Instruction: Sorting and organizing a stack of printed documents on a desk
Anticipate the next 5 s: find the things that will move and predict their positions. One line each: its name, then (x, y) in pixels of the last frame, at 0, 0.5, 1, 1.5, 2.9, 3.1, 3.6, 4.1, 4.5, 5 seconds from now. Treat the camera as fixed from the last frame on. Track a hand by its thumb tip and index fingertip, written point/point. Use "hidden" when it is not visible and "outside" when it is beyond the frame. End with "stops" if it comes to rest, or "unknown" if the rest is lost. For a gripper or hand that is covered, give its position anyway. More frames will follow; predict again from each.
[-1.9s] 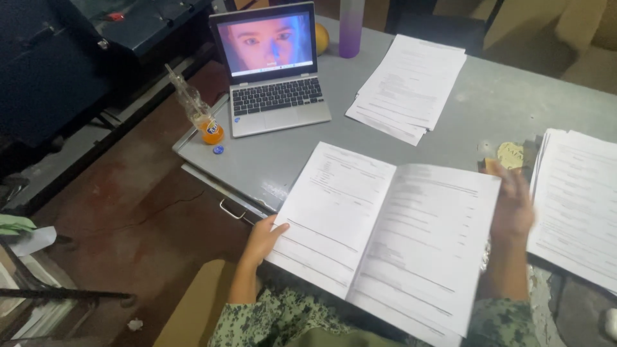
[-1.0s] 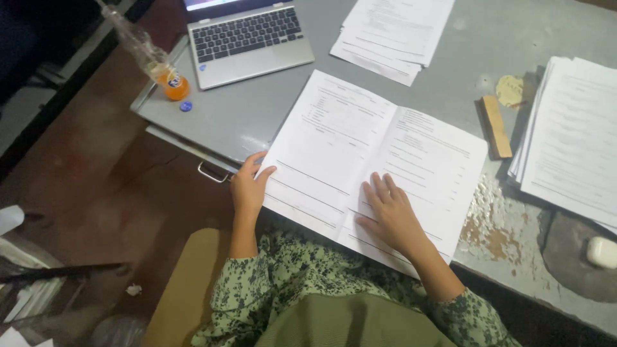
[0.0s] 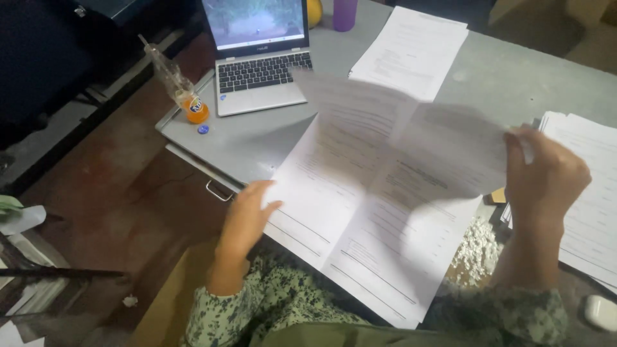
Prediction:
folded printed sheet with bold lines: (386, 169) (421, 116) (439, 107) (441, 146) (386, 218) (376, 204) (376, 199) (454, 231) (410, 228) (402, 195)
folded printed exam sheet: hidden (371, 230) (370, 218) (355, 231) (255, 187) (262, 196) (212, 190) (237, 185) (240, 182) (268, 176)
left hand: (281, 204)/(275, 183) (388, 165)/(396, 152) (391, 157)/(406, 138) (337, 173)/(335, 169) (174, 142)/(171, 143) (189, 183)/(185, 180) (143, 210)/(136, 209) (162, 201)/(157, 197) (168, 197)/(161, 191) (191, 200)/(196, 188)
right hand: (511, 130)/(516, 132) (549, 116)/(553, 110) (553, 106)/(557, 108) (532, 146)/(545, 139) (381, 283)/(387, 242) (340, 304)/(361, 239) (362, 257)/(351, 230) (488, 295)/(483, 289) (473, 277)/(476, 290) (523, 166)/(521, 161)

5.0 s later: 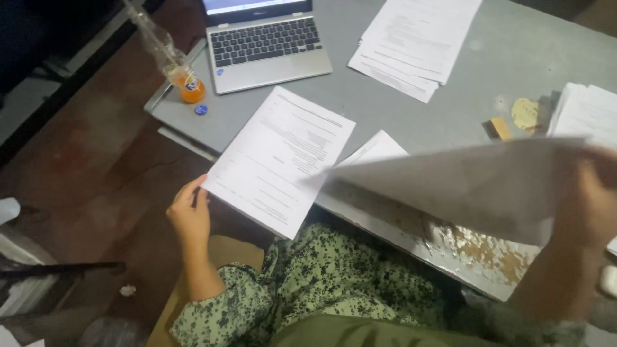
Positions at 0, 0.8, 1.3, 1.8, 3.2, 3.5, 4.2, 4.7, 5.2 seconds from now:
folded printed sheet with bold lines: (453, 183) (421, 83) stops
folded printed exam sheet: (280, 160) (279, 157) (286, 203) (361, 240) (416, 195) (416, 194) (413, 198) (398, 190) (396, 190)
left hand: (200, 191)/(204, 178) (205, 187)/(208, 176) (204, 192)/(213, 176) (300, 154)/(312, 152) (325, 192)/(314, 179) (320, 189)/(313, 179) (319, 191)/(312, 180) (305, 158)/(303, 144) (383, 238)/(394, 213)
right hand: (571, 145)/(568, 140) (437, 112)/(467, 116) (380, 203)/(401, 156) (424, 224)/(430, 227) (494, 242)/(493, 236) (494, 243)/(498, 235) (420, 281)/(417, 248) (390, 264)/(389, 240) (381, 259)/(383, 236)

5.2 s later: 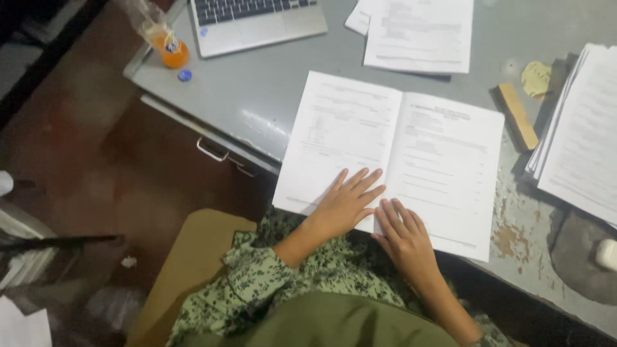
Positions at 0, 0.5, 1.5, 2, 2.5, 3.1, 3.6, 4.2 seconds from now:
folded printed exam sheet: (389, 162) (387, 162) (401, 154) (411, 132) (430, 118) (437, 102) (439, 102) (450, 98)
left hand: (374, 211)/(387, 187) (374, 216)/(384, 188) (404, 161)/(408, 156) (403, 169)/(425, 102) (424, 153)/(423, 122) (441, 146)/(446, 100) (441, 137)/(443, 103) (488, 40)/(498, 48)
right hand: (371, 232)/(374, 209) (373, 228)/(371, 211) (454, 90)/(452, 98) (505, 59)/(498, 65) unknown

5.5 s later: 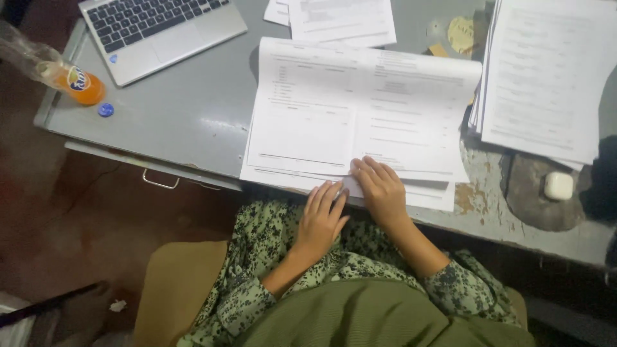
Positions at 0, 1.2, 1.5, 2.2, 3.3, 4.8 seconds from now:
left hand: (349, 216)/(348, 191) (352, 226)/(351, 197) (353, 227)/(350, 198) (352, 226)/(351, 199) (349, 225)/(349, 201) (349, 194)/(354, 180)
right hand: (353, 174)/(353, 172) (363, 192)/(356, 190) (364, 193)/(356, 191) (362, 194)/(359, 192) (364, 196)/(361, 194) (350, 205)/(356, 198)

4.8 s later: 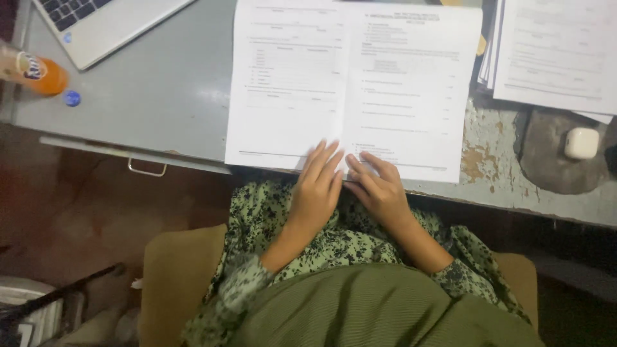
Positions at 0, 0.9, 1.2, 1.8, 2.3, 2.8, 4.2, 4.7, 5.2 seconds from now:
folded printed exam sheet: (347, 91) (321, 109) (322, 107) (322, 106) (322, 107) (322, 107) (321, 109) (321, 106) (314, 109)
left hand: (341, 170)/(346, 154) (349, 97)/(315, 60) (348, 79)/(315, 43) (348, 72)/(317, 50) (337, 70)/(318, 47) (335, 68)/(319, 44) (335, 66)/(318, 35) (335, 66)/(318, 36) (322, 202)/(324, 207)
right hand: (345, 180)/(350, 173) (343, 185)/(338, 180) (342, 185)/(339, 182) (340, 187)/(339, 183) (340, 187)/(338, 182) (336, 188)/(337, 187) (328, 191)/(324, 188) stops

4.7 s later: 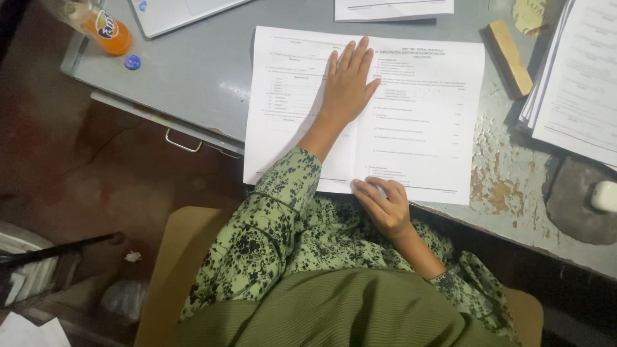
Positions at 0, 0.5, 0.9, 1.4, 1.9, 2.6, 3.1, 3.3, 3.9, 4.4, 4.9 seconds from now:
left hand: (380, 79)/(370, 48) (346, 204)/(346, 210) (349, 187)/(346, 189) (345, 183)/(345, 187) (340, 181)/(344, 187) (343, 180)/(342, 185) (342, 179)/(341, 185) (341, 179)/(341, 185) (339, 180)/(340, 184) (343, 186)/(339, 186) (345, 184)/(339, 185)
right hand: (355, 192)/(355, 189) (353, 191)/(350, 189) (362, 193)/(360, 171) (354, 190)/(353, 171) (354, 188)/(355, 169) (357, 186)/(357, 167) (357, 186)/(354, 169) stops

